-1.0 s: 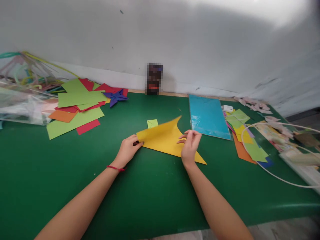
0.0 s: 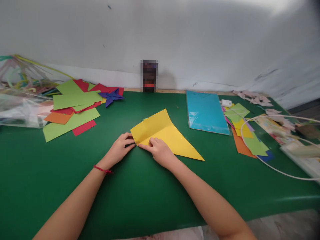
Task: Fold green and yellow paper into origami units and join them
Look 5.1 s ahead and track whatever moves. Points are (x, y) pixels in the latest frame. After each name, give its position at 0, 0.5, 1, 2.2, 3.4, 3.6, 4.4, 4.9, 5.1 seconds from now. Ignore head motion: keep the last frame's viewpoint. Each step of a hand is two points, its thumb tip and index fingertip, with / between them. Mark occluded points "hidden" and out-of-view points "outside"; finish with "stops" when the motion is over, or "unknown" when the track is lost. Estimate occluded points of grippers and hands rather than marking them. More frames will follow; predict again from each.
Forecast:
yellow paper sheet: (163, 133) (165, 135) (168, 136) (165, 131) (159, 136) (161, 139) (163, 143) (161, 136) (160, 136)
left hand: (136, 145)/(141, 143) (133, 146)/(142, 141) (132, 148)/(141, 144) (146, 142)/(151, 132) (154, 132)/(160, 129) (160, 129)/(167, 126) (165, 131)/(171, 126) (123, 130)/(137, 128) (136, 150)/(141, 139)
right hand: (151, 147)/(139, 145) (149, 148)/(139, 145) (149, 148)/(138, 144) (161, 140)/(154, 136) (168, 137)/(165, 130) (167, 138)/(165, 131) (176, 131)/(172, 127) (188, 124)/(182, 123) (179, 129)/(177, 128)

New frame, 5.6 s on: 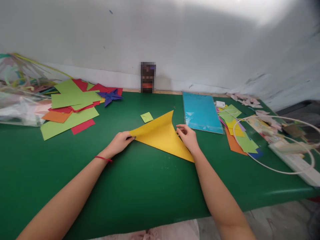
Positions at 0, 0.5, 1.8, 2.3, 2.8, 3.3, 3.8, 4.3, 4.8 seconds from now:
yellow paper sheet: (163, 136) (163, 134) (160, 140) (162, 141) (160, 140) (160, 139) (160, 144) (161, 144) (162, 124)
right hand: (178, 129)/(176, 127) (154, 142)/(152, 140) (166, 132)/(169, 124) (152, 138)/(153, 128) (168, 131)/(172, 124) (172, 130)/(175, 121) (171, 132)/(170, 126) (174, 133)/(172, 132) (177, 131)/(173, 132)

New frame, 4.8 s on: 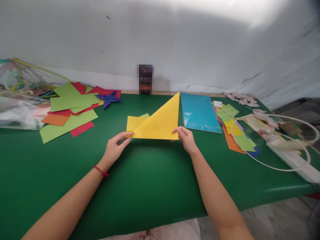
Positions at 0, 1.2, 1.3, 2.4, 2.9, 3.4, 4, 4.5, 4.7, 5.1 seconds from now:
yellow paper sheet: (160, 125) (154, 127) stops
left hand: (130, 139)/(132, 135) (142, 151)/(143, 137) (140, 150)/(139, 136) (151, 142)/(151, 139) (150, 139)/(150, 137) (149, 139)/(150, 138) (147, 139)/(150, 138) (132, 139)/(136, 138) (133, 139)/(137, 139) (148, 139)/(145, 138)
right hand: (176, 131)/(172, 132) (154, 142)/(156, 131) (156, 142)/(158, 130) (154, 138)/(156, 142) (156, 139)/(157, 142) (170, 137)/(171, 141) (163, 136)/(163, 140) (162, 136)/(162, 140) (162, 136)/(162, 140) (154, 140)/(156, 143)

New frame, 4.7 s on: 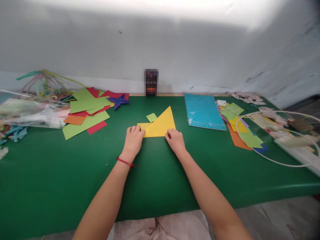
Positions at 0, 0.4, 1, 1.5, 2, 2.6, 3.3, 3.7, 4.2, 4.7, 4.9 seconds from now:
yellow paper sheet: (160, 125) (161, 125) (161, 125) (161, 125) (161, 125) (164, 125) (162, 138) (162, 142) stops
left hand: (142, 135)/(145, 135) (155, 136)/(152, 135) (158, 136)/(152, 134) (155, 135)/(153, 134) (149, 136)/(147, 130) (150, 136)/(153, 137) (161, 147)/(158, 133) (160, 144)/(160, 135) (162, 143)/(163, 133) (160, 139)/(157, 127) (159, 138)/(157, 127)
right hand: (168, 133)/(168, 137) (160, 136)/(162, 140) (169, 136)/(169, 139) (171, 136)/(172, 139) (179, 135)/(179, 138) (170, 133)/(168, 130) (172, 134)/(170, 134) (185, 130)/(186, 131) stops

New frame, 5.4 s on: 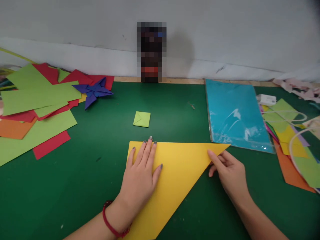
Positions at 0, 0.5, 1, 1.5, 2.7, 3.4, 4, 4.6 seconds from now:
yellow paper sheet: (166, 176) (166, 176) (165, 177) (166, 177) (166, 177) (166, 170) (168, 164) (167, 165)
right hand: (208, 152)/(206, 151) (207, 153)/(207, 156) (207, 155)/(208, 159) (208, 157)/(213, 166) (209, 160)/(210, 163) (204, 158)/(206, 163) (198, 158)/(200, 168) (198, 160)/(202, 172)

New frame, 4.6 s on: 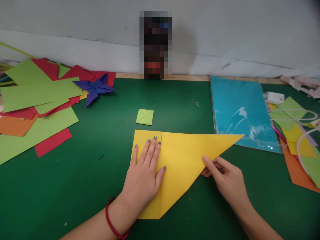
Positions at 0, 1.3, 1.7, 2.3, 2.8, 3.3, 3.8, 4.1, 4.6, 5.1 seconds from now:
yellow paper sheet: (171, 163) (170, 160) (171, 157) (174, 157) (176, 149) (175, 148) (174, 144) (175, 143) (176, 144) (173, 145)
left hand: (163, 167)/(162, 144) (165, 164)/(161, 142) (160, 172)/(160, 150) (156, 172)/(161, 151) (160, 165)/(164, 145) (163, 172)/(165, 151) (162, 170)/(163, 148) (160, 170)/(164, 149) unknown
right hand: (203, 159)/(207, 172) (202, 162)/(201, 168) (197, 161)/(200, 170) (198, 166)/(204, 176) (200, 162)/(200, 168) (188, 167)/(191, 176) (182, 168)/(188, 178) (183, 168)/(189, 179) (183, 170)/(190, 182) (178, 174)/(183, 183)

